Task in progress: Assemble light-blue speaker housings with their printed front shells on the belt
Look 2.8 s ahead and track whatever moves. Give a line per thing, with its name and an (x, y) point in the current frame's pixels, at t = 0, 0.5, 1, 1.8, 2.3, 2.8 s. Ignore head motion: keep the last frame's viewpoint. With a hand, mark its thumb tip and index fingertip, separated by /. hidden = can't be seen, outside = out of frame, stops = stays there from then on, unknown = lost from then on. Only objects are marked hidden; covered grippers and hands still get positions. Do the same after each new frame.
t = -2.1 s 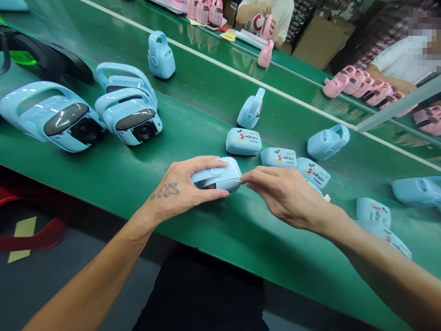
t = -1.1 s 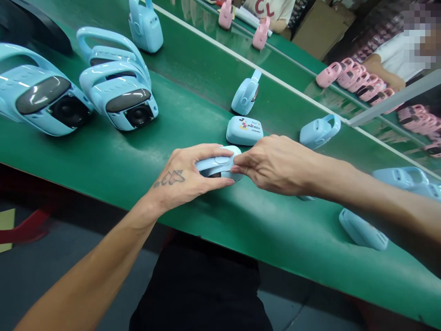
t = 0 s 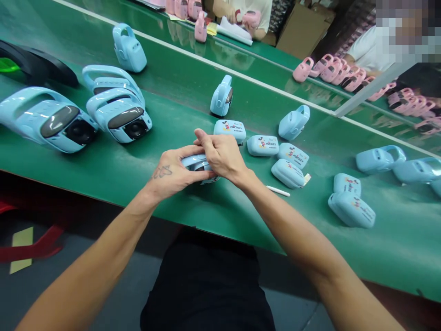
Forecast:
light-blue speaker with printed shell: (198, 166) (208, 162) (203, 166) (204, 169) (203, 166) hidden
left hand: (217, 172)/(213, 153) (221, 183)/(201, 134) (213, 182)/(198, 152) (211, 179)/(200, 156) (171, 154)/(197, 158) unknown
right hand: (197, 130)/(192, 142) (234, 121)/(215, 143) (235, 140)/(208, 156) (231, 146)/(207, 160) (233, 144)/(205, 156) unknown

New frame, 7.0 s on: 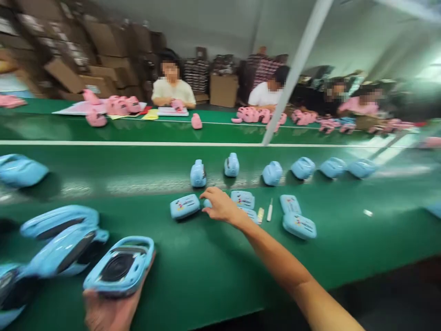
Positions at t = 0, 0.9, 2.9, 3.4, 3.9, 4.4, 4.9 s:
light-blue speaker housing: hidden (110, 276) hidden (125, 272) (126, 276) (148, 277) (149, 274)
Mickey-printed front shell: (185, 206) (175, 211) (151, 243) (142, 262) (141, 267) (138, 266) (142, 266)
right hand: (201, 213)/(197, 201) (183, 218)/(173, 202) (149, 258)/(142, 229) (148, 305)/(133, 239) (149, 308)/(132, 244) (161, 275)/(142, 237) (157, 298)/(137, 240)

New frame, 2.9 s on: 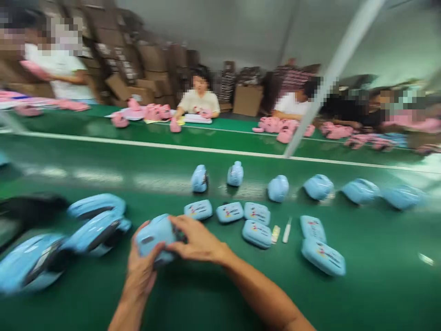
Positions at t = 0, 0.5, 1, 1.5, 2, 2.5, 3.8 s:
light-blue speaker housing: hidden (143, 260) (143, 263) (161, 269) (162, 266) (161, 266) (132, 281)
Mickey-printed front shell: (170, 236) (160, 252) (159, 257) (157, 256) (160, 256) (157, 261) (148, 275)
right hand: (166, 250)/(163, 222) (160, 294)/(155, 230) (161, 298)/(154, 234) (175, 269)/(162, 229) (169, 290)/(158, 231) (167, 298)/(155, 234) (153, 318)/(139, 255)

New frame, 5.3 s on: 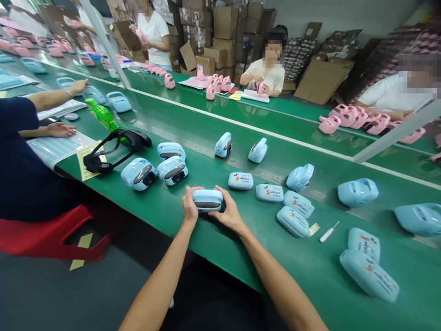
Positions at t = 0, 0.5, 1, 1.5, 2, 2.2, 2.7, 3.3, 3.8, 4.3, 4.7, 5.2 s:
light-blue speaker housing: (207, 200) (204, 199) (228, 170) (273, 147) (261, 148) stops
light-blue speaker housing: (223, 145) (223, 145) (223, 145) (218, 135) (196, 159) (190, 183) (193, 193) (198, 194) (201, 200) (207, 202) (197, 203) (200, 199)
Mickey-printed front shell: (207, 210) (207, 210) (220, 190) hidden hidden hidden hidden hidden hidden hidden hidden hidden
Mickey-printed front shell: (241, 180) (241, 180) (241, 180) (241, 180) (235, 177) (234, 177) (234, 176) (210, 194) (204, 195) (202, 200) (209, 204) (211, 203)
left hand: (187, 186)/(202, 190) (184, 190)/(203, 192) (200, 166)/(205, 166) (216, 140)/(211, 138) (172, 155)/(179, 154) (178, 189)/(177, 174) (175, 189)/(185, 180) (204, 193)/(197, 182) (198, 191)/(202, 187) (197, 195)/(202, 190) (205, 200)/(198, 190) (205, 196)/(199, 188)
right hand: (210, 211)/(216, 186) (225, 189)/(211, 191) (232, 172)/(230, 173) (264, 150)/(265, 149) (239, 189)/(233, 174) (238, 187)/(235, 174) (240, 185)/(231, 172) (204, 200)/(208, 181) (203, 216)/(204, 184) (211, 216)/(209, 182) (207, 230)/(201, 192) (203, 227)/(203, 189)

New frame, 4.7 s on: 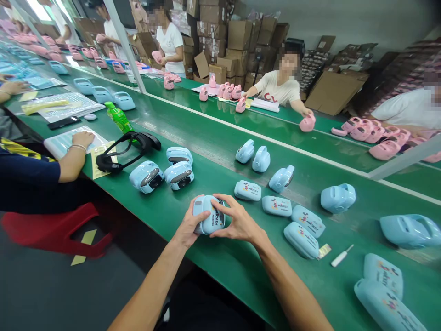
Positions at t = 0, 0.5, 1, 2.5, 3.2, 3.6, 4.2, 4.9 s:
light-blue speaker housing: (203, 213) (206, 210) (223, 208) (303, 172) (296, 172) stops
light-blue speaker housing: (281, 178) (281, 178) (281, 178) (272, 168) (228, 156) (198, 192) (208, 201) (207, 200)
Mickey-printed front shell: (247, 190) (247, 190) (247, 190) (247, 190) (242, 186) (241, 184) (227, 195) (230, 195)
left hand: (210, 209)/(204, 197) (211, 205)/(205, 196) (206, 192)/(212, 193) (273, 169)/(271, 164) (200, 160)/(200, 156) (178, 183)/(190, 178) (199, 190)/(199, 186) (198, 190)/(197, 187)
right hand: (210, 241)/(208, 201) (207, 237)/(209, 197) (219, 218)/(231, 192) (292, 171)/(294, 174) (245, 197)/(242, 181) (247, 183)/(240, 181) (230, 194)/(226, 185) unknown

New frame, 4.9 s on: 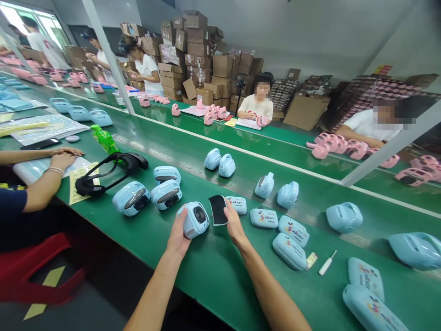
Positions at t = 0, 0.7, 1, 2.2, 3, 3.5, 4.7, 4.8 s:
light-blue speaker housing: (194, 219) (189, 218) (193, 219) (194, 222) (198, 227) (191, 229) stops
Mickey-printed front shell: (219, 212) (222, 212) (219, 215) (206, 226) (198, 227) (203, 232) stops
left hand: (187, 208)/(186, 206) (180, 208)/(180, 204) (192, 207)/(186, 203) (201, 216)/(196, 207) (195, 220)/(194, 211) (203, 227)/(194, 213) (202, 227)/(195, 218) (202, 227)/(195, 218)

